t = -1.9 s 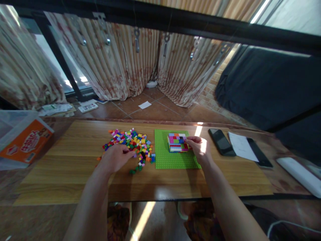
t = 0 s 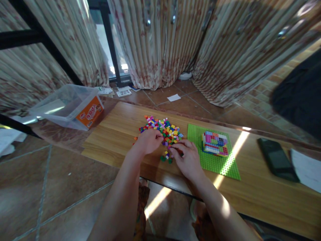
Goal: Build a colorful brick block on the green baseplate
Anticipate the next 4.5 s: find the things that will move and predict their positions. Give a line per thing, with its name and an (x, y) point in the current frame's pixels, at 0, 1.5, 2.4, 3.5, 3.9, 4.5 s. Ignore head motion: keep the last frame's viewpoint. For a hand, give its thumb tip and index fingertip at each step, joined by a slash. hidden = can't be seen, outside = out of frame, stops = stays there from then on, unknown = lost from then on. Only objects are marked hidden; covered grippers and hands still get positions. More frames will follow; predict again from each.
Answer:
left hand: (161, 138)/(161, 143) (170, 138)/(173, 140) (182, 141)/(185, 142) (170, 143)/(170, 146) (167, 140)/(168, 144) (178, 146)/(181, 141)
right hand: (171, 149)/(171, 148) (178, 139)/(176, 140) (190, 139)/(188, 138) (181, 145)/(178, 144) (180, 152)/(178, 153) (179, 143)/(175, 146)

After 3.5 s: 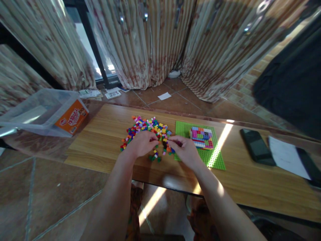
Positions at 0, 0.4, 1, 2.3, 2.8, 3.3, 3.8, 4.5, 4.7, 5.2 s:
small orange brick: hidden hidden (165, 140) (204, 139) (204, 139) hidden hidden (202, 139) stops
left hand: (157, 142)/(158, 145) (154, 140)/(156, 144) (165, 144)/(168, 139) (205, 139)/(206, 137) (200, 138)/(203, 134) (200, 137)/(198, 132) (199, 137)/(196, 131) (195, 134)/(195, 132) stops
right hand: (168, 143)/(166, 142) (168, 149)/(167, 151) (165, 142)/(163, 145) (237, 137)/(233, 136) (213, 139)/(209, 142) (207, 137)/(206, 141) (214, 136)/(213, 141) (218, 137)/(217, 137) (216, 138)/(213, 136) (213, 138)/(212, 136)

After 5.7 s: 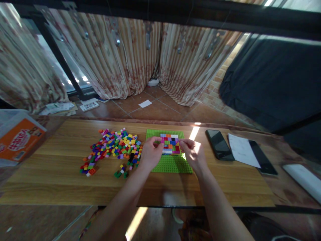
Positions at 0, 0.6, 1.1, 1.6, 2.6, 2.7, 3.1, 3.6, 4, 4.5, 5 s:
small pink brick: hidden hidden hidden hidden hidden hidden hidden (116, 148) (145, 147) (158, 157) (182, 146)
left hand: (162, 144)/(163, 142) (162, 144)/(163, 142) (162, 147)/(164, 142) (158, 145)/(160, 140) (112, 155)/(118, 153) (110, 157)/(118, 154) (115, 156)/(120, 151) (115, 149)/(119, 150) (143, 149)/(146, 150) (159, 157)/(155, 165) (157, 150)/(157, 155)
right hand: (180, 142)/(177, 143) (179, 141)/(176, 142) (178, 140)/(178, 144) (181, 138)/(180, 143) (178, 140)/(179, 142) (178, 140)/(178, 143) (177, 140)/(178, 142) (179, 139)/(178, 142) (176, 140)/(175, 139) (161, 158)/(158, 158) (184, 148)/(183, 148)

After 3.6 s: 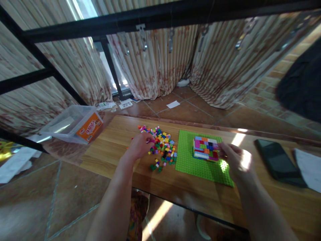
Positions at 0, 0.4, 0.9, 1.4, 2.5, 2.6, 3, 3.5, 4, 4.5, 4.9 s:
small pink brick: (152, 142) (182, 145) (197, 157) (224, 151) (217, 148) (216, 148) stops
left hand: (152, 143)/(154, 144) (179, 147)/(182, 148) (197, 157)/(191, 165) (193, 150)/(192, 155) (192, 151)/(192, 155) (192, 151)/(192, 155) (192, 151)/(192, 155) (191, 151)/(191, 155) (190, 151)/(191, 156) (189, 151)/(189, 155) (188, 151)/(188, 155)
right hand: (219, 143)/(217, 146) (218, 143)/(216, 142) (199, 159)/(195, 158) (226, 153)/(223, 154) (222, 151)/(217, 150) (222, 151)/(217, 150) (221, 151)/(217, 150) (221, 151)/(217, 150) (217, 152)/(218, 155) (214, 152)/(215, 155) (218, 149)/(216, 153)

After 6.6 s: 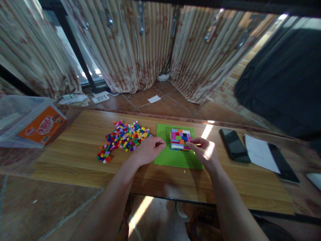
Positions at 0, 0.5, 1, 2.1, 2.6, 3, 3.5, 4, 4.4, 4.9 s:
left hand: (165, 146)/(165, 149) (164, 146)/(165, 149) (164, 146)/(165, 149) (163, 143)/(165, 147) (130, 133)/(132, 134) (116, 149)/(121, 146) (126, 145)/(130, 144) (130, 145)/(134, 147) (125, 147)/(131, 145) (130, 144)/(133, 146)
right hand: (187, 143)/(189, 143) (189, 139)/(189, 143) (187, 139)/(190, 143) (203, 131)/(199, 138) (190, 133)/(188, 138) (178, 138)/(177, 141) (172, 139)/(172, 142) stops

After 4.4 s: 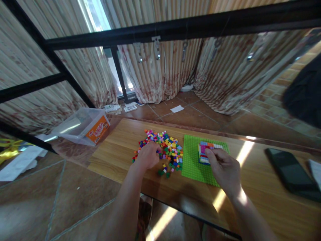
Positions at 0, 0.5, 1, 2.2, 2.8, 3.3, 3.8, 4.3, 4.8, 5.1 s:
small magenta brick: hidden hidden hidden hidden (151, 131) (154, 131) (176, 141) (214, 159) (225, 157) (224, 157)
left hand: (156, 154)/(161, 152) (161, 152)/(163, 153) (196, 158)/(197, 158) (152, 132)/(151, 130) (151, 132)/(153, 129) (155, 131)/(156, 131) (169, 132)/(167, 132) (215, 156)/(212, 157) (201, 153)/(200, 148) (203, 156)/(203, 151)
right hand: (207, 152)/(205, 155) (206, 150)/(203, 155) (193, 161)/(190, 157) (194, 161)/(189, 159) (196, 162)/(191, 161) (200, 162)/(193, 161) (204, 162)/(197, 160) (216, 162)/(212, 159) (233, 156)/(228, 158) (228, 156)/(224, 158)

